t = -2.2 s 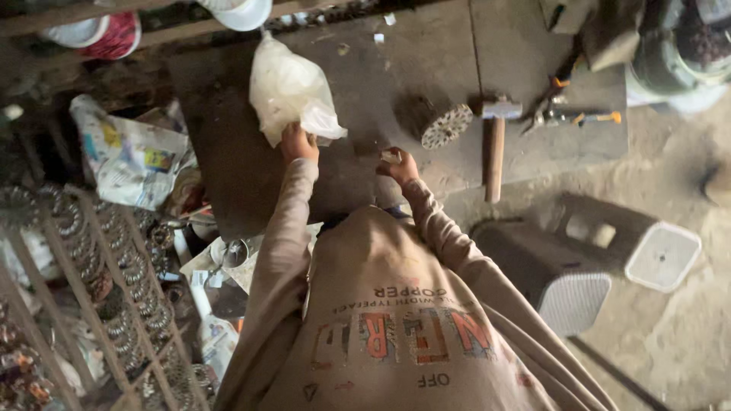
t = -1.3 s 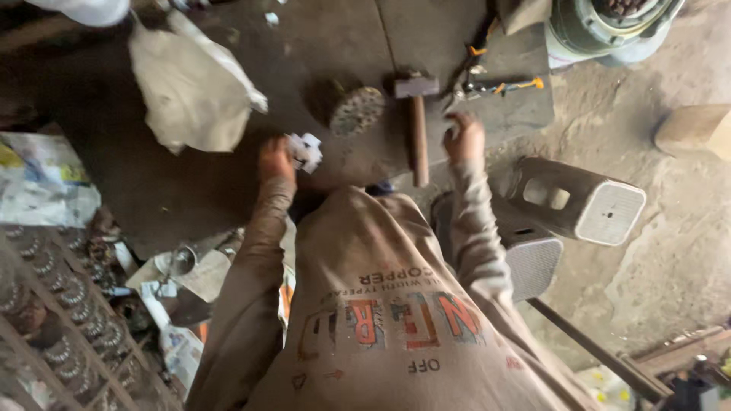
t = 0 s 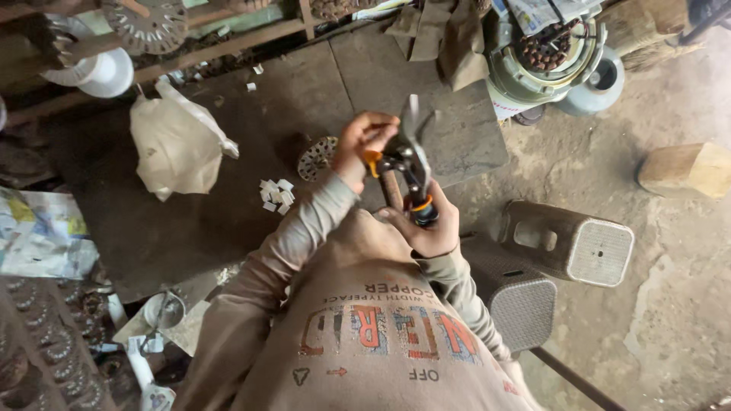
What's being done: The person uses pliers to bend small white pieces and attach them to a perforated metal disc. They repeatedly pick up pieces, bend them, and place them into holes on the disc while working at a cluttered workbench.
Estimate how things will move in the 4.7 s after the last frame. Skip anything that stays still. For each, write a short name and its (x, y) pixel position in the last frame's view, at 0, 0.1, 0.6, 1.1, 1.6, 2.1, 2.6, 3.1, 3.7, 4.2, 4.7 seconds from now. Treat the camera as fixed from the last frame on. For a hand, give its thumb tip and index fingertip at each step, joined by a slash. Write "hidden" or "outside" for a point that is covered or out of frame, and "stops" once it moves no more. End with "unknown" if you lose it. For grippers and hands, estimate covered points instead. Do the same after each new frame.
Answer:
orange and black tin snips: (408, 160) (427, 178) (461, 174) (492, 188) (382, 187) (370, 189) (377, 203) (377, 201) (379, 200) (420, 155) (413, 158)
small white piece: hidden hidden (384, 139) (367, 148) (358, 159) (332, 159) (339, 177) (338, 176) (346, 177) (311, 186) (327, 203)
left hand: (394, 128)/(394, 120) (402, 137)/(403, 128) (375, 143)/(377, 125) (365, 151)/(368, 133) (346, 167)/(340, 147) (324, 174)/(318, 159) (332, 192)/(324, 174) (333, 196)/(328, 180) (339, 188)/(335, 174) (308, 194)/(302, 181) (322, 209)/(322, 202)
right hand: (389, 211)/(410, 178) (384, 197)/(405, 168) (387, 193)/(419, 150) (423, 184)/(441, 172) (371, 204)/(393, 175) (359, 215)/(381, 175) (366, 215)/(388, 185) (368, 212)/(394, 178) (369, 213)/(391, 177) (410, 182)/(434, 169) (387, 185)/(403, 166)

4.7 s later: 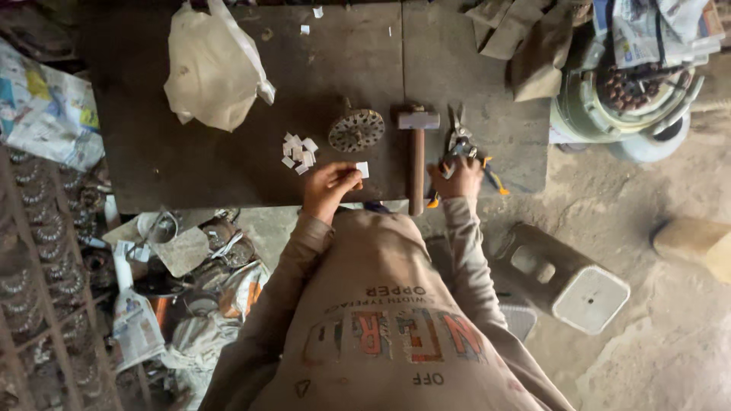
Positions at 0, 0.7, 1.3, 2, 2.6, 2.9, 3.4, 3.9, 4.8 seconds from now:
orange and black tin snips: (461, 148) (465, 140) (465, 140) (465, 140) (465, 140) (465, 140) (477, 138) (507, 135) (466, 166)
small white piece: (362, 170) (338, 169) hidden hidden hidden hidden hidden hidden hidden
small white piece: hidden hidden hidden hidden hidden hidden hidden (328, 139) (423, 131)
left hand: (357, 175)/(357, 167) (338, 172)/(335, 170) (344, 148)/(346, 145) (360, 134)/(355, 111) (362, 125)/(353, 113) (346, 133)/(336, 108) (326, 159)/(325, 145) (327, 133)/(326, 131) (404, 135)/(413, 129)
right hand: (426, 168)/(448, 153) (342, 172)/(344, 168) (348, 154)/(350, 150) (362, 125)/(373, 112) (368, 123)/(378, 110) (422, 129)/(432, 130) (460, 165)/(474, 169) (468, 196)/(481, 201) (382, 188)/(418, 158)

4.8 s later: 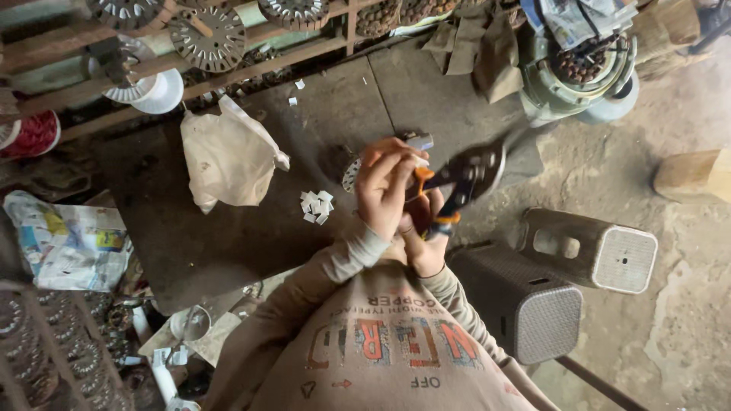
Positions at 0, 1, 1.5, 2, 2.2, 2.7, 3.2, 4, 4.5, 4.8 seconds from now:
orange and black tin snips: (468, 177) (393, 191) (382, 197) (389, 200) (393, 206) (456, 158) (441, 161) stops
small white piece: (420, 161) (354, 142) (347, 158) (357, 175) (359, 179) (343, 186) (359, 196) (359, 207) hidden hidden
left hand: (407, 169)/(411, 162) (348, 152)/(343, 134) (340, 167)/(336, 154) (348, 186)/(343, 176) (351, 188)/(346, 177) (339, 192)/(338, 183) (354, 202)/(353, 197) (360, 213)/(352, 211) (349, 212)/(338, 211) (337, 191)/(326, 177)
right hand: (398, 221)/(420, 186) (397, 227)/(417, 189) (391, 226)/(407, 190) (390, 225)/(414, 180) (392, 224)/(407, 187) (450, 192)/(478, 175) (374, 200)/(371, 195) (363, 208)/(366, 204) (351, 222)/(353, 213) (349, 182)/(352, 175)

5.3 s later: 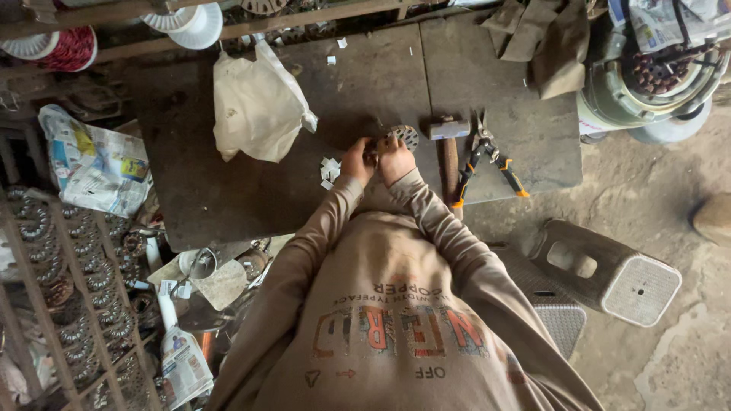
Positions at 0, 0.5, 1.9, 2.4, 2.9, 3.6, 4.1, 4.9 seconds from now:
orange and black tin snips: (485, 152) (485, 152) (481, 146) (485, 149) (477, 143) (431, 147) (416, 149) (430, 139)
left hand: (373, 153)/(370, 138) (385, 150)/(369, 138) (345, 159)/(339, 146) (343, 174)/(337, 158) (336, 168)/(330, 162) (323, 182)/(321, 172) (335, 187)/(338, 173) (385, 142)/(393, 142)
right hand: (381, 156)/(383, 141) (389, 148)/(397, 120) (456, 153)/(482, 154) (467, 167)/(478, 174) (461, 194)/(474, 195) (423, 199)/(433, 197) (412, 204)/(423, 198) (381, 183)/(410, 153)

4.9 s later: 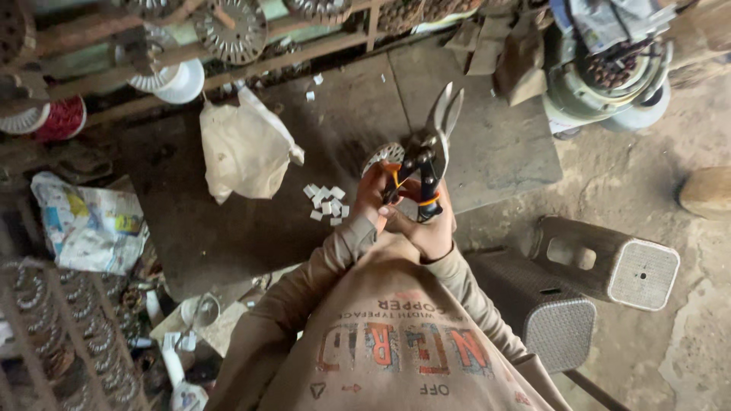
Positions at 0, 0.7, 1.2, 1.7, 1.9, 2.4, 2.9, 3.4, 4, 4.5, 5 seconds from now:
orange and black tin snips: (427, 160) (424, 177) (407, 183) (408, 194) (407, 193) (409, 204) (446, 152) (466, 161) stops
small white piece: hidden (373, 135) (385, 144) (387, 160) (382, 163) (385, 173) (343, 167) (369, 200) (380, 210) (380, 202) (379, 201)
left hand: (382, 167)/(390, 166) (365, 144)/(365, 130) (377, 156)/(375, 139) (379, 172)/(375, 158) (379, 178)/(374, 164) (378, 185)/(374, 171) (336, 176)/(329, 164) (364, 204)/(362, 198) (376, 208)/(375, 209) (374, 204)/(370, 198) (376, 208)/(373, 202)
right hand: (386, 208)/(410, 175) (403, 206)/(415, 186) (406, 206)/(429, 175) (409, 211)/(429, 179) (412, 212)/(431, 179) (406, 220)/(430, 180) (440, 188)/(459, 170) (395, 203)/(394, 194) (383, 204)/(380, 201) (382, 210)/(378, 200) (387, 210)/(387, 202)

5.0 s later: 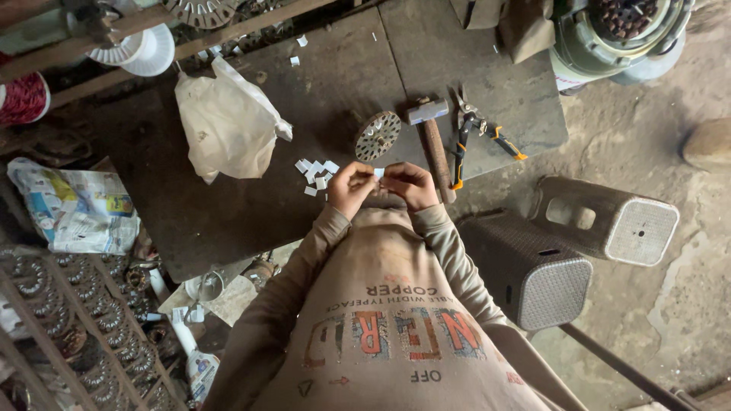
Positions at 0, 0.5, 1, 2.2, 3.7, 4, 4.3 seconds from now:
perforated metal disc: (377, 136) (377, 136) (377, 136) (367, 138) (387, 124) stops
left hand: (376, 179)/(372, 174) (384, 186)/(381, 184) (365, 170)/(362, 169) (367, 140)/(355, 129) (378, 127)/(369, 106) (337, 183)/(337, 172) (337, 188)/(339, 178)
right hand: (387, 181)/(387, 174) (390, 182)/(393, 181) (378, 175)/(377, 167) (375, 133)/(365, 114) (418, 122)/(426, 115) (448, 149)/(463, 151) (459, 147)/(472, 152)

